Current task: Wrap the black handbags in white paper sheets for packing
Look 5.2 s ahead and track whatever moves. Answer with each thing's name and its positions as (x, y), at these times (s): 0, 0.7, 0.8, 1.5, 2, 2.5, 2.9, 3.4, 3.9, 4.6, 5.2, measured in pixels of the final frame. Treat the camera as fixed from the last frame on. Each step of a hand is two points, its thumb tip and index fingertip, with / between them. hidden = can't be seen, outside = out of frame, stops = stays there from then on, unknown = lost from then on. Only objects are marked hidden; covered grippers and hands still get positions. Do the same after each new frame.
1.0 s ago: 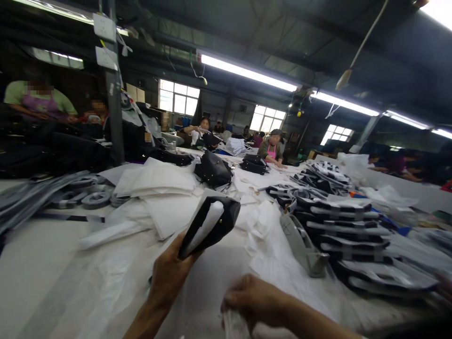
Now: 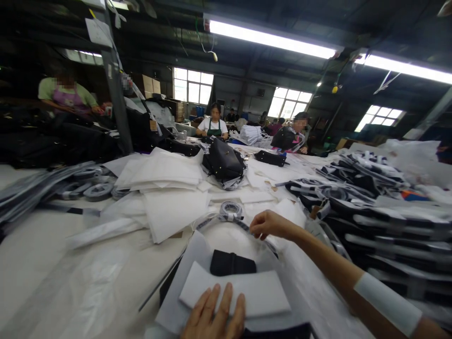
black handbag with white padding: (232, 287) (238, 297) (237, 295) (231, 297) (230, 303) (231, 302) (231, 300) (232, 301) (231, 297) (233, 297) (229, 295)
translucent white paper strip: hidden (244, 219) (244, 223) (262, 297) (264, 318) (261, 312) (269, 324) (271, 322) outside outside outside
left hand: (236, 319)/(245, 299) outside/(250, 311) outside/(251, 311) (247, 312)/(250, 301) (248, 311)/(259, 312) (244, 316)/(261, 311) outside/(268, 319) (250, 328)/(270, 317) (247, 326)/(269, 309) (252, 326)/(266, 310) (256, 329)/(268, 313)
right hand: (253, 231)/(253, 231) (245, 245)/(251, 242) (247, 248)/(251, 240) (274, 310)/(264, 312) outside outside outside outside/(282, 321) outside (270, 330)/(269, 338) (275, 337)/(278, 335)

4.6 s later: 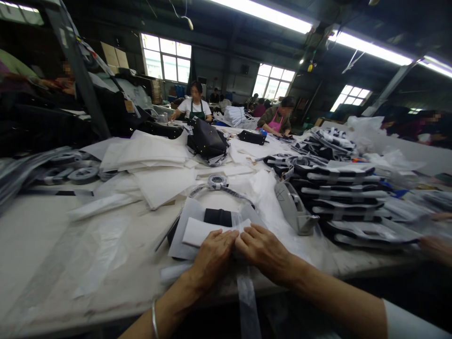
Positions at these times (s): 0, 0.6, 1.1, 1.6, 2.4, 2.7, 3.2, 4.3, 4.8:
translucent white paper strip: (244, 268) (248, 294) (247, 300) (239, 225) (238, 229) (239, 228) (241, 228) (239, 233) (234, 240)
left hand: (231, 247)/(240, 236) (234, 248)/(242, 239) (235, 250)/(243, 242) (235, 254)/(241, 247) (241, 253)/(243, 244) (238, 252)/(243, 246) (234, 250)/(244, 247) (235, 253)/(245, 252) (237, 259)/(246, 250)
right hand: (242, 244)/(241, 249) (245, 248)/(246, 246) (254, 296)/(240, 296) (242, 243)/(243, 252) (238, 237)/(242, 237) (242, 226)/(244, 224) (301, 199)/(304, 208) (309, 234)/(318, 241) (243, 251)/(243, 242)

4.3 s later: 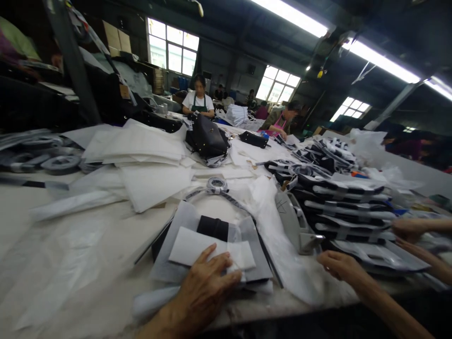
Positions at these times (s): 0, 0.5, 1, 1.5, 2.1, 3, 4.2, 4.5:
translucent white paper strip: (237, 252) (231, 260) (233, 261) (236, 254) (233, 251) (233, 251) (236, 256) (238, 253)
left hand: (230, 276)/(242, 274) (231, 281)/(243, 272) (234, 275)/(240, 270) (234, 279)/(240, 272) (208, 282)/(218, 264) (170, 280)/(181, 247) (188, 217)/(193, 216) (166, 284)/(188, 262)
right hand: (313, 254)/(322, 262) (241, 277)/(240, 262) (230, 258)/(234, 248) (234, 239)/(219, 210) (210, 251)/(204, 242) (200, 274)/(185, 247) (198, 272)/(188, 250) (193, 270)/(187, 252)

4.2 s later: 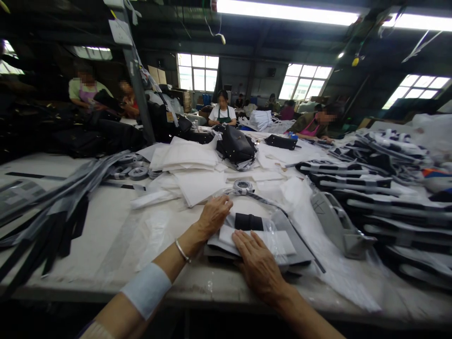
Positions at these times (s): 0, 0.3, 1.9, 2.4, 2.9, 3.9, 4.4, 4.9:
black handbag with white padding: (253, 241) (252, 240) hidden hidden (234, 227) (229, 213) (223, 215) (235, 223)
translucent white paper strip: (274, 243) (276, 240) hidden hidden (255, 224) (231, 210) (226, 212) (246, 216)
left hand: (228, 210)/(231, 209) (218, 258)/(232, 244) unknown
right hand: (240, 255)/(231, 235) (237, 252)/(230, 237) (320, 224)/(324, 228) (330, 240)/(331, 246) (316, 241)/(324, 248) unknown

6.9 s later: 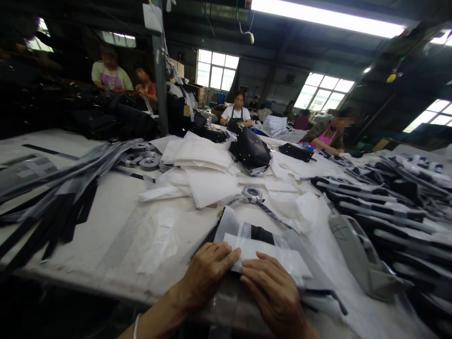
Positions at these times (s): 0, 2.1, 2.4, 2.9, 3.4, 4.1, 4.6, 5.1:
black handbag with white padding: (258, 256) (269, 269) (270, 269) (269, 263) stops
translucent white paper strip: (286, 256) (301, 277) (298, 270) (295, 253) (293, 251) (298, 274) stops
translucent white paper strip: (242, 247) (248, 275) (250, 259) (249, 257) stops
left hand: (230, 261)/(241, 252) (244, 289)/(252, 286) (245, 295)/(252, 284) (241, 267)/(247, 271) (251, 278)/(253, 271) (243, 286)/(258, 273) unknown
right hand: (247, 283)/(238, 281) (260, 334)/outside (259, 288)/(252, 297) (251, 264)/(257, 270) (253, 265)/(255, 266) (394, 248)/(388, 251) unknown

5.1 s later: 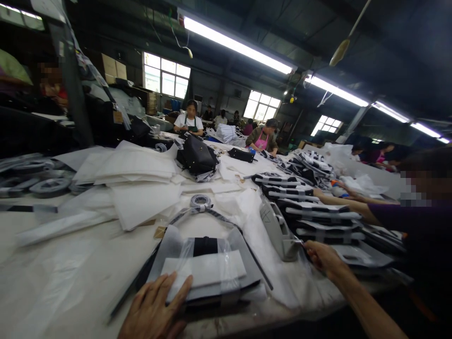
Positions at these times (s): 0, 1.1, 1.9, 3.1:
black handbag with white padding: (203, 268) (202, 279) (201, 269) (201, 257)
translucent white paper strip: (228, 268) (225, 270) (229, 282) (222, 253)
translucent white paper strip: (184, 266) (178, 294) (183, 272) (185, 256)
left hand: (167, 310)/(192, 279) (185, 324)/(195, 281) (184, 317)/(194, 280) (192, 214)/(191, 206)
right hand: (304, 242)/(308, 248) (184, 291)/(183, 284) (172, 264)/(174, 220) (207, 215)/(199, 206)

